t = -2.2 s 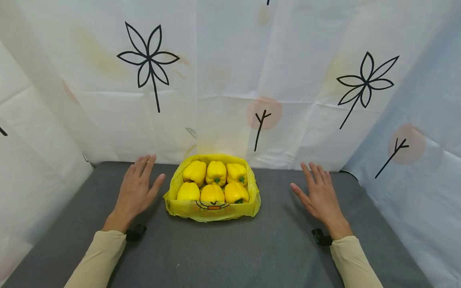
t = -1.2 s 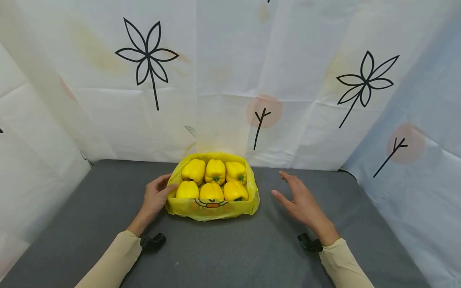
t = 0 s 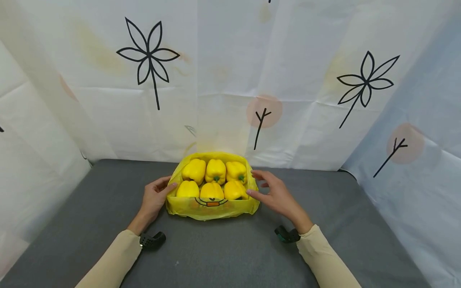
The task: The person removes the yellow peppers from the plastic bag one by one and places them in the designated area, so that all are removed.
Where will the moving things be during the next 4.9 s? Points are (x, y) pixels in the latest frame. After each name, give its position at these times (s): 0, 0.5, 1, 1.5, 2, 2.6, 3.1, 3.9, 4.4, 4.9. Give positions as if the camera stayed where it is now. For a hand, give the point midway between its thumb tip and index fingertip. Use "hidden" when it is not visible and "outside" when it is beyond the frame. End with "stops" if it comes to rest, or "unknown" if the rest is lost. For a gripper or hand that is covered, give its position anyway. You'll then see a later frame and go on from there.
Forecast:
yellow bell pepper: (235, 190) (235, 190) (235, 190) (235, 195) (235, 195) (237, 193) (244, 183) (268, 167) (268, 172) (268, 176)
right hand: (248, 183) (238, 187) (235, 194) (234, 196) (232, 196) (235, 194) (242, 183) (267, 164) (268, 169) (267, 172)

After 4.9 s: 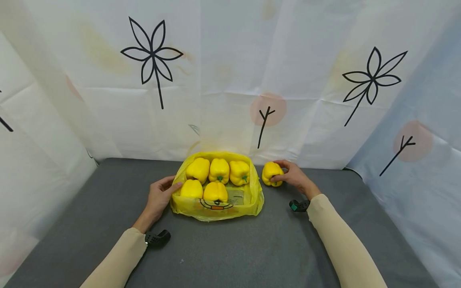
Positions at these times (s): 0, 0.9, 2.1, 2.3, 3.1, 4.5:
right hand: (271, 171) (271, 170) (279, 167) (279, 168) (273, 169) (241, 171)

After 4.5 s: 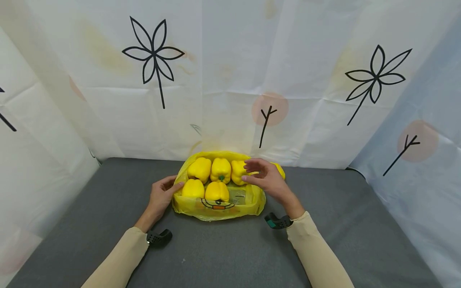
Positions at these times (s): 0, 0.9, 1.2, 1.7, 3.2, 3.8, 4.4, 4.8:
right hand: (243, 171) (226, 183) (224, 187) (221, 190) stops

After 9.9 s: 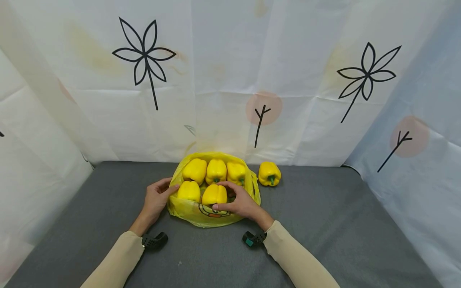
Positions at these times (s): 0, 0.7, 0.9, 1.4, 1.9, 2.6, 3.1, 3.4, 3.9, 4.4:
yellow bell pepper: (215, 196) (217, 194) (218, 192) (223, 190) (226, 187) (232, 182) (235, 179) (238, 178) (245, 174) (254, 173)
right hand: (214, 196) (217, 194) (219, 191) (222, 188) (225, 185) (233, 180) (236, 177) (239, 175) (245, 173) (254, 172)

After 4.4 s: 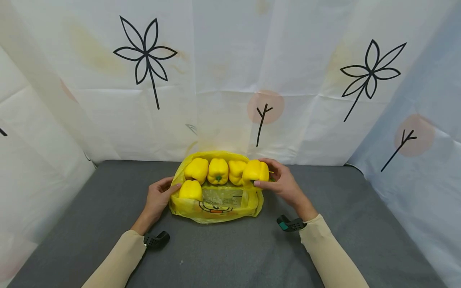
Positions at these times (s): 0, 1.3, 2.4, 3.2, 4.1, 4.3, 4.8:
yellow bell pepper: (256, 173) (284, 169) (300, 165) (303, 168) (304, 165) (304, 166) (300, 167)
right hand: (256, 172) (286, 165) (304, 161) (308, 164) (307, 160) (306, 160) (303, 162)

